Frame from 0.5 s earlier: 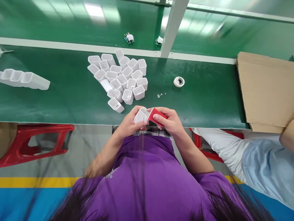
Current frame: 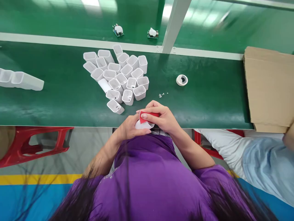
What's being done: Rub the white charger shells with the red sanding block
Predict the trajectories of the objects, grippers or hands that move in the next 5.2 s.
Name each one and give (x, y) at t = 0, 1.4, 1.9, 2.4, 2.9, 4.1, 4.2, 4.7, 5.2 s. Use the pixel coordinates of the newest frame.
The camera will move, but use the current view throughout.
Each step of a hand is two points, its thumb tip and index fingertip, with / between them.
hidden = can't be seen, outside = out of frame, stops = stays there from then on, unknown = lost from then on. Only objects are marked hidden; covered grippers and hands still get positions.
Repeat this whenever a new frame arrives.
red sanding block: (149, 117) (157, 106) (160, 113) stops
white charger shell: (144, 124) (130, 126) (57, 90) (14, 77) (19, 77) stops
white charger shell: (90, 58) (90, 58) (90, 58) (90, 58) (85, 57) (147, 117) (147, 116) (151, 116) (151, 118)
left hand: (152, 132)/(149, 122) (129, 128)/(139, 124) (64, 87)/(53, 87) (22, 72)/(5, 67) (88, 61)/(88, 54) (152, 119)/(152, 111) (152, 119)/(153, 111) (155, 119)/(156, 111) (155, 120)/(156, 111)
right hand: (140, 115)/(136, 114) (153, 99)/(154, 99) (155, 108)/(156, 108) (155, 107)/(155, 108) (155, 106)/(156, 107) (152, 114)/(155, 116) (151, 114)/(156, 117) (153, 109)/(160, 117) (152, 108)/(160, 117)

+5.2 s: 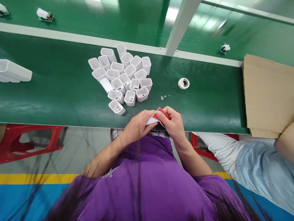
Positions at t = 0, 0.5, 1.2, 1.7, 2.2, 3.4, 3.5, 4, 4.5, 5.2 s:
red sanding block: (162, 116) (163, 113) (158, 115) (161, 114) (160, 112) (153, 118) (152, 116) (164, 112) (162, 113) (162, 113)
white charger shell: (153, 120) (152, 117) (150, 117) (151, 117) (134, 111) (148, 125) (147, 125) (132, 117) (119, 117) (36, 71)
left hand: (156, 122)/(158, 113) (154, 121)/(156, 111) (154, 119)/(155, 110) (154, 121)/(154, 111) (130, 100)/(140, 108) (152, 126)/(154, 118) (153, 127)/(154, 119) (132, 121)/(143, 108) (129, 119)/(120, 110) (43, 76)/(24, 60)
right hand: (155, 110)/(162, 119) (162, 104)/(162, 114) (154, 108)/(158, 117) (160, 102)/(161, 114) (159, 105)/(156, 110) (145, 116)/(142, 113) (146, 112)/(143, 110) (160, 109)/(157, 107) (159, 109)/(155, 109) (157, 110)/(155, 109)

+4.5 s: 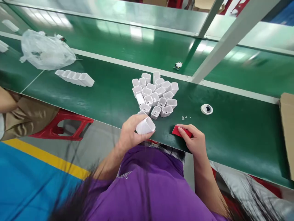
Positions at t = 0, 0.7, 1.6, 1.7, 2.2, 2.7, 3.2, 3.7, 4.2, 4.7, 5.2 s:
red sanding block: (181, 131) (181, 132) (182, 131) (183, 131) (184, 130) (178, 137) (173, 141) (180, 132) (171, 139) (172, 130) (181, 130)
white charger shell: (146, 126) (99, 82) (92, 79) stops
white charger shell: (136, 83) (136, 83) (129, 81) (123, 84) (168, 134) (166, 132) (165, 134) (163, 131) (163, 131) (165, 137) (166, 136)
left hand: (152, 130)/(148, 121) (101, 85)/(95, 74) (131, 86)/(129, 76) (128, 90)/(123, 78) (172, 141)/(173, 126) (168, 136)/(172, 125) (167, 138)/(173, 127) (168, 140)/(167, 124) (168, 141)/(171, 124) (168, 139)/(173, 130) (168, 137)/(173, 130)
right hand: (179, 127)/(175, 126) (178, 128)/(175, 127) (180, 126)/(176, 127) (183, 125)/(179, 125) (183, 127)/(183, 126) (175, 134)/(173, 132) (168, 141)/(167, 137) (181, 126)/(179, 127) (167, 136)/(168, 132) (168, 125)/(177, 126) (179, 119)/(185, 124)

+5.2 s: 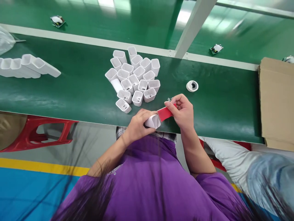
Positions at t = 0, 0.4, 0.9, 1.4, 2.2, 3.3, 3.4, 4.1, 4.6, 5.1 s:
red sanding block: (166, 112) (165, 109) (159, 127) (167, 113) (163, 113) (155, 121) (161, 117) (158, 126) (165, 125) (164, 119)
white charger shell: (153, 122) (151, 123) (152, 120) (151, 121) (143, 119) (146, 122) (146, 124) (150, 126) (151, 124) (150, 124)
left hand: (154, 123)/(158, 114) (153, 124)/(157, 116) (158, 123)/(157, 116) (152, 123)/(155, 112) (147, 128)/(148, 110) (147, 133)/(154, 113) (146, 131)/(155, 114) (155, 136)/(157, 122) (157, 131)/(157, 119) (155, 134)/(157, 119)
right hand: (162, 101)/(170, 105) (161, 100)/(169, 106) (150, 125)/(160, 127) (160, 106)/(168, 114) (162, 107)/(166, 114) (148, 115)/(157, 120) (152, 112)/(160, 117) (146, 122)/(157, 123) (155, 121)/(166, 123) (156, 110)/(166, 114)

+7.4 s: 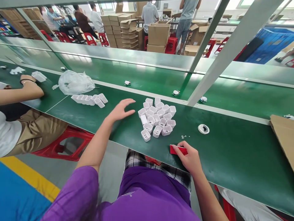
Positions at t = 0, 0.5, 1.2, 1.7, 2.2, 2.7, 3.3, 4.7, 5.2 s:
red sanding block: (178, 150) (180, 149) (184, 156) (186, 150) (183, 156) (176, 153) (176, 152) (176, 156) (174, 155)
white charger shell: (142, 112) (131, 114) (167, 153) (167, 153) (168, 152) (164, 151) (164, 151) (166, 154) (165, 157)
left hand: (133, 110)/(134, 101) (135, 115)/(132, 106) (170, 159)/(171, 148) (170, 159)/(170, 149) (173, 158)/(173, 144) (168, 151)/(173, 145) (169, 160)/(173, 145) (167, 161)/(176, 143) (168, 162)/(179, 147)
right hand: (173, 144)/(177, 151) (177, 143)/(178, 148) (179, 152)/(178, 150) (180, 146)/(183, 147) (179, 152)/(179, 149) (173, 151)/(171, 150) (172, 148)/(173, 153) (171, 150)/(175, 158) (170, 148)/(176, 158)

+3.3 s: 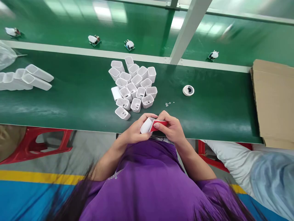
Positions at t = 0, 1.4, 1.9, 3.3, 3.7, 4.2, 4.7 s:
red sanding block: (158, 125) (159, 128) (157, 129) (161, 120) (169, 121) (158, 128) (164, 126)
white charger shell: (147, 126) (150, 127) (149, 130) (153, 128) (150, 125) (150, 125) (153, 127)
left hand: (153, 134)/(157, 117) (152, 134)/(159, 113) (153, 134)/(162, 117) (155, 134)/(155, 108) (156, 133)/(158, 115) (159, 131)/(160, 120) (161, 132)/(158, 121)
right hand: (154, 123)/(156, 126) (153, 124)/(160, 130) (152, 122)/(160, 130) (159, 111)/(161, 123) (166, 119)/(164, 122) (153, 130)/(154, 127) (159, 123)/(163, 126)

